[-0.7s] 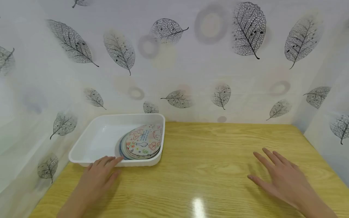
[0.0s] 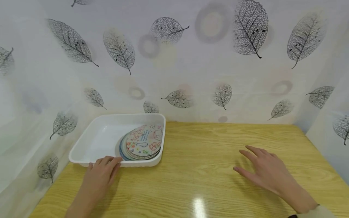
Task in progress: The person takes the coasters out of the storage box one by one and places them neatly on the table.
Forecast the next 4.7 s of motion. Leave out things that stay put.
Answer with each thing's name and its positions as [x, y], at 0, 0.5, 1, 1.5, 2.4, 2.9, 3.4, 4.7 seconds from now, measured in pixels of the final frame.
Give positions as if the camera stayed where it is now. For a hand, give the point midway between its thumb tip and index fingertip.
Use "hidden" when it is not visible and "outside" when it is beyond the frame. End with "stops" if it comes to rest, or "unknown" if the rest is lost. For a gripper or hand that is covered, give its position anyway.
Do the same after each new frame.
white plastic storage box: [119, 139] [124, 141] [129, 142] [133, 141] [137, 140] stops
round coaster with colorful doodles and blue text: [144, 140] [144, 140] [144, 140] [144, 140] [144, 140] [144, 140] [144, 140] [164, 137]
left hand: [121, 163] [124, 166] [130, 167] [133, 166] [138, 164] [134, 164] stops
right hand: [237, 160] [224, 156] [206, 148] [181, 138] [163, 135] [162, 133] [161, 132] [164, 129]

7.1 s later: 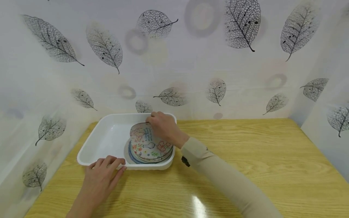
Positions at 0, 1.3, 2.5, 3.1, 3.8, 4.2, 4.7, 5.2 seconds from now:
round coaster with colorful doodles and blue text: [150, 140] [148, 140] [151, 134] [154, 125] [158, 133] [162, 134] [163, 135] [165, 131]
right hand: [150, 123] [147, 123] [156, 118] [161, 114] [165, 121] [169, 121] [171, 120] [176, 118]

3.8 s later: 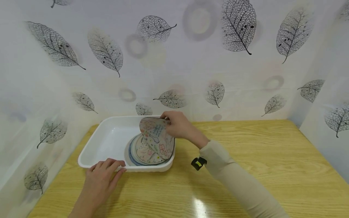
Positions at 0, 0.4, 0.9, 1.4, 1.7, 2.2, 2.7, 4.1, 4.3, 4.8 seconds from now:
round coaster with colorful doodles and blue text: [158, 135] [161, 136] [163, 137] [164, 132] [166, 132] [169, 130] [176, 129] [192, 125] [195, 125] [200, 125]
right hand: [164, 123] [168, 123] [170, 122] [176, 120] [177, 120] [182, 120] [190, 119] [209, 117] [211, 117] [217, 118]

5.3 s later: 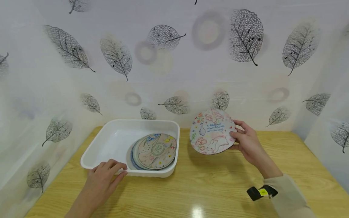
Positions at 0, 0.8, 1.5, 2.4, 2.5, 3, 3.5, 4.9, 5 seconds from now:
round coaster with colorful doodles and blue text: [213, 131] [221, 134] [227, 138] [234, 141] [234, 141] [240, 142] [250, 142] [270, 140] [270, 141]
right hand: [230, 126] [237, 129] [244, 133] [250, 137] [251, 137] [257, 138] [268, 140] [292, 142] [291, 142]

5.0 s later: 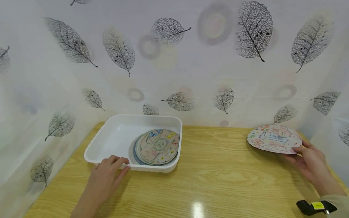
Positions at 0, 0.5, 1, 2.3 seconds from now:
round coaster with colorful doodles and blue text: [274, 139] [273, 140] hidden [273, 147]

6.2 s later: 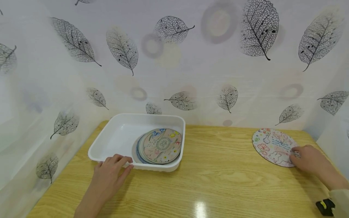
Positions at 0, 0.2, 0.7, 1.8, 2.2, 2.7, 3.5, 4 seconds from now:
right hand: [295, 153] [291, 152] [275, 152] [255, 156] [249, 156] [244, 153] [236, 152] [228, 151]

